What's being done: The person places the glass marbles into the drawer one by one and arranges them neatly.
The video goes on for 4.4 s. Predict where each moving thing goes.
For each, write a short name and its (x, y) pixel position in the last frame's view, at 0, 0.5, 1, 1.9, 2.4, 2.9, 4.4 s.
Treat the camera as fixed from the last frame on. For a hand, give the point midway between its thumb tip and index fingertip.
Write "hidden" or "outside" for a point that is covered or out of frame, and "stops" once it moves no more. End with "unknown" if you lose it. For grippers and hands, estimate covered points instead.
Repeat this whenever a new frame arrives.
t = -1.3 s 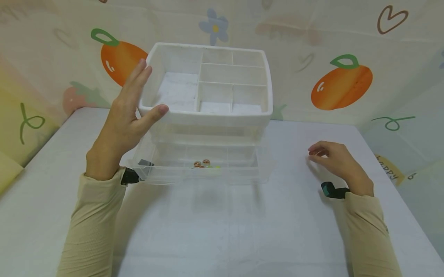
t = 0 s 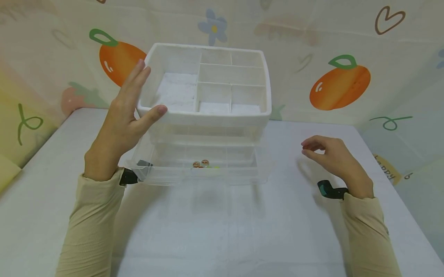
amber striped glass marble: hidden hidden (300, 146) (297, 144) (297, 146) (295, 146) (271, 140)
right hand: (298, 149) (294, 147) (293, 147) (291, 147) (291, 149) (289, 151) (266, 148)

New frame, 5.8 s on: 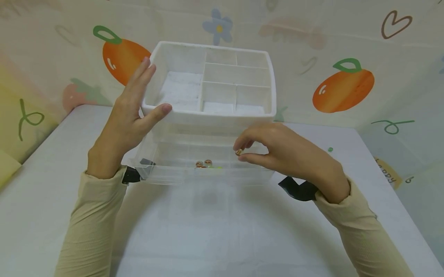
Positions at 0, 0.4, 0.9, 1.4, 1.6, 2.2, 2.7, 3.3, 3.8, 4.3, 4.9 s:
amber striped glass marble: (239, 152) (238, 156) (235, 160) (235, 161) (228, 166) hidden hidden hidden hidden hidden hidden
right hand: (234, 157) (231, 161) (229, 164) (230, 164) (230, 164) (235, 155) (249, 148) (261, 147) (272, 147) (278, 147) (293, 142)

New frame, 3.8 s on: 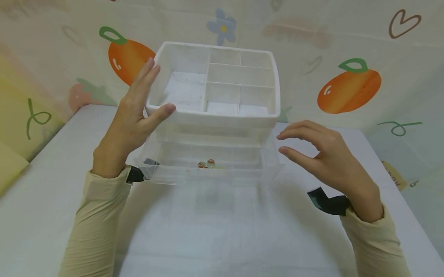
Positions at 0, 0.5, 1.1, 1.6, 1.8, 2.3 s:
right hand: (276, 148) (283, 147) (298, 142) (308, 139) (310, 137) (314, 138)

